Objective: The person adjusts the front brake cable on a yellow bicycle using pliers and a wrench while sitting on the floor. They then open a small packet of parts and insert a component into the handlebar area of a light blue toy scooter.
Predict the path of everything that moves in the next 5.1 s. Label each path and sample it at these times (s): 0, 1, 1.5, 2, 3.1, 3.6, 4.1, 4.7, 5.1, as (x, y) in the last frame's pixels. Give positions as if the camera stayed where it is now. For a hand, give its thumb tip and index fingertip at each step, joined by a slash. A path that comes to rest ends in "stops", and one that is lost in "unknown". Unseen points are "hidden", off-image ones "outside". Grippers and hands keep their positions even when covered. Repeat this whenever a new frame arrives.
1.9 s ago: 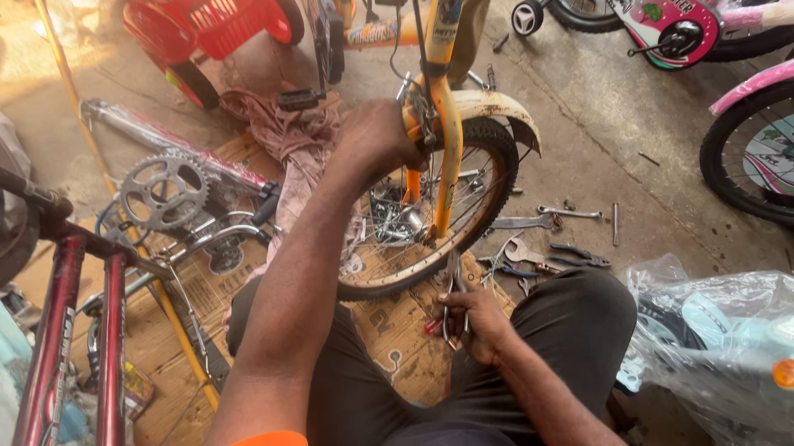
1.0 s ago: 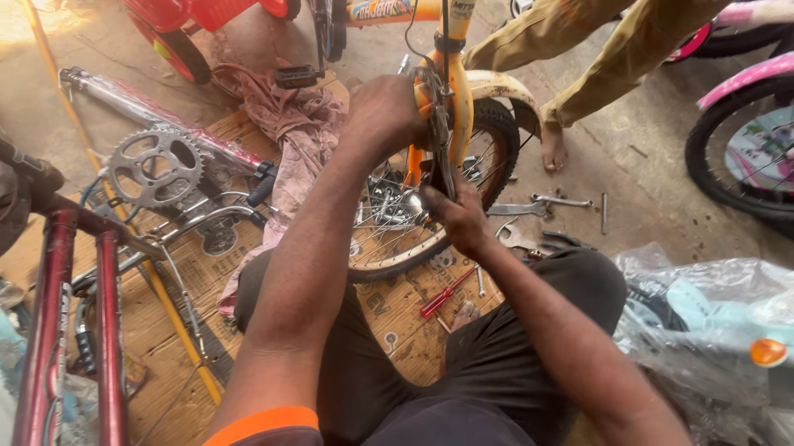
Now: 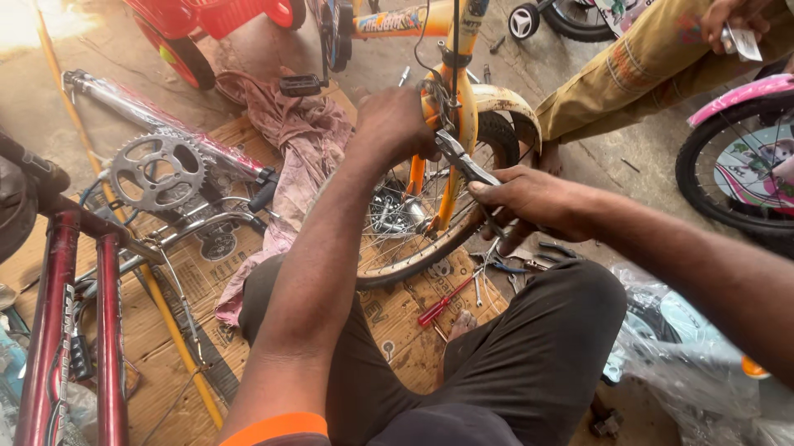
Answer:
metal pliers: (471, 173) (449, 164) (440, 154) (382, 280) stops
yellow bicycle: (463, 118) (464, 118) (457, 115) (443, 123) (458, 172) stops
small battery packet: (742, 42) (742, 42) hidden hidden (784, 283) outside outside (703, 293) (716, 314)
left hand: (427, 154)/(411, 130) (428, 151)/(413, 126) (429, 149)/(412, 130) (427, 102)/(393, 71) (726, 260)/(725, 246) (708, 297)/(706, 290) (698, 295)/(683, 310) (632, 262)/(617, 278) (639, 293)/(629, 294)
right hand: (474, 184)/(480, 211) (431, 181)/(436, 173) (425, 181)/(422, 167) (530, 183)/(499, 203) (710, 276)/(705, 278) (701, 325)/(693, 310) (705, 336)/(692, 324) (617, 290)/(618, 283) (652, 298)/(632, 293)

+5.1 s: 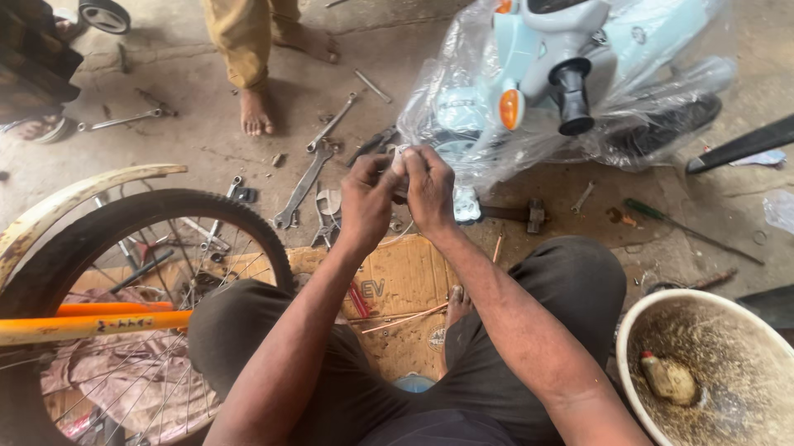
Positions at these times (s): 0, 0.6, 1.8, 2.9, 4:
small battery packet: (399, 162) (401, 181) (390, 164) (395, 160) (384, 146)
left hand: (392, 163)/(395, 166) (401, 180)/(402, 162) (365, 150)/(386, 159) (396, 164)/(392, 169) (359, 155)/(376, 161)
right hand: (406, 152)/(398, 159) (425, 144)/(407, 155) (407, 160)/(397, 163) (413, 151)/(395, 166) (400, 159)/(399, 162)

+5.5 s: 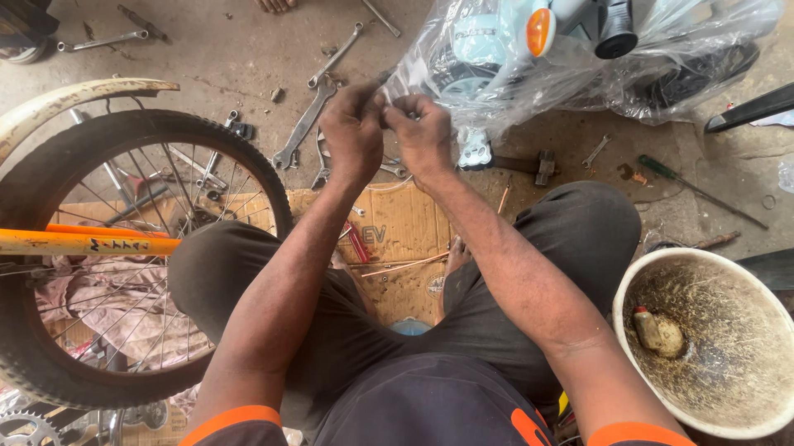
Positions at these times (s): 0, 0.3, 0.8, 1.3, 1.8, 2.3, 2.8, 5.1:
small battery packet: (395, 93) (375, 112) hidden hidden hidden (366, 203) stops
light blue toy scooter: (602, 37) (602, 37) (602, 37) outside (648, 6) (578, 29) (570, 33) hidden
small AA battery: hidden (398, 106) (486, 104) (592, 96) (577, 92) (586, 39) hidden hidden
left hand: (378, 93)/(378, 83) (354, 87)/(357, 82) (374, 176)/(374, 162) (680, 13)/outside (574, 66)/(577, 35) (398, 54)/(406, 39) (359, 32)/(368, 5) (425, 337)/(418, 325)
right hand: (384, 113)/(387, 112) (392, 122)/(402, 109) (482, 107)/(484, 84) (622, 63)/(627, 43) (604, 60)/(605, 52) (604, 29)/(607, 13) outside unknown

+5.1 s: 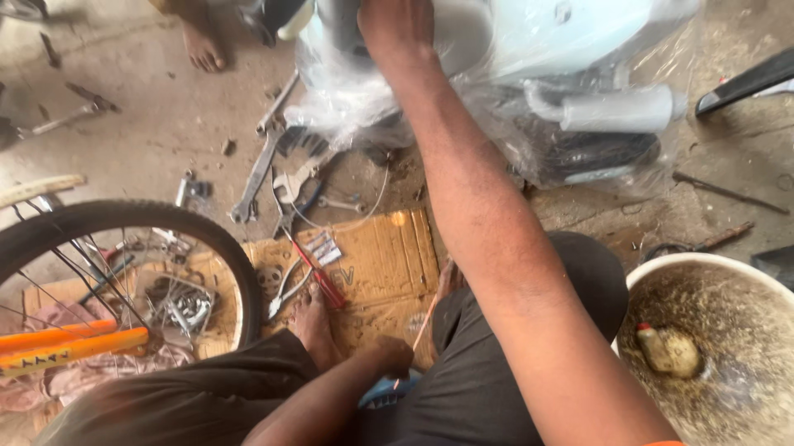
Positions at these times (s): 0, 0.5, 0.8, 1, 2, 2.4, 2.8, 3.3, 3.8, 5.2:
light blue toy scooter: hidden (507, 30) (502, 16) (499, 13) (500, 13) (500, 12) (500, 11) (500, 11) (505, 11) (506, 3)
left hand: (406, 381)/(401, 367) (374, 183)/(368, 187) (350, 92)/(318, 65) (339, 62)/(310, 57) (363, 12)/outside (355, 12)/outside (353, 13)/outside (351, 12)/outside (335, 14)/outside (305, 31)/(269, 8)

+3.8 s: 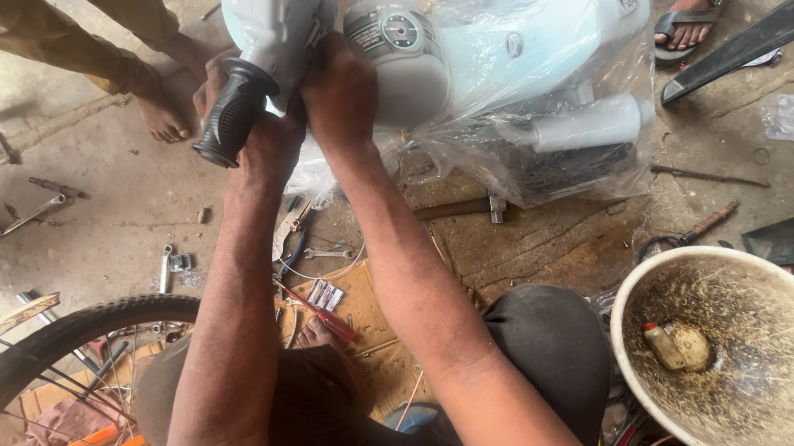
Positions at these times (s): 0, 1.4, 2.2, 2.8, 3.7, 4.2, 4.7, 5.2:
light blue toy scooter: (453, 64) (436, 72) (438, 72) (441, 74) (452, 68) (456, 94) stops
small AA battery: hidden (292, 35) (291, 38) (295, 45) (462, 33) hidden hidden hidden
left hand: (284, 87)/(267, 71) (258, 107)/(217, 91) (262, 106)/(225, 82) (273, 106)/(231, 86) (242, 135)/(203, 81) (90, 133)/(84, 120) unknown
right hand: (320, 46)/(318, 50) (288, 73)/(283, 35) (292, 76)/(294, 29) (295, 74)/(299, 44) (468, 12)/outside (368, 118)/(354, 106) (395, 91)/(382, 84) (376, 87)/(366, 86)

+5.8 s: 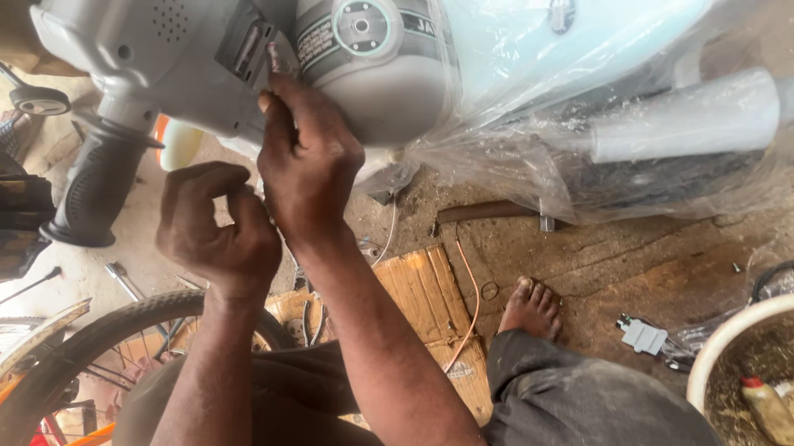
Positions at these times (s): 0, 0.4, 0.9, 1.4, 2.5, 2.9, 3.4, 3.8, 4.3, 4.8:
small AA battery: (274, 58) (258, 56) (264, 94) (269, 128) (247, 47) (246, 48) (244, 50) (247, 54) (248, 51) (252, 49)
small AA battery: hidden hidden hidden hidden (169, 133) (152, 138) (156, 143) (170, 143) (193, 152) (220, 162)
left hand: (224, 186)/(237, 177) (182, 171)/(175, 162) (227, 134)/(187, 111) (268, 176)/(246, 154) (166, 158)/(173, 151) (156, 164)/(129, 138) (160, 155)/(152, 141) (163, 152)/(146, 134) (168, 159)/(154, 138) (234, 182)/(223, 176)
right hand: (270, 92)/(274, 83) (276, 84)/(268, 63) (287, 37)/(287, 11) (300, 110)/(300, 93) (258, 125)/(261, 51) (264, 123)/(264, 50) (256, 123)/(278, 33) (255, 114)/(273, 28) (265, 124)/(271, 53) (228, 164)/(227, 155)

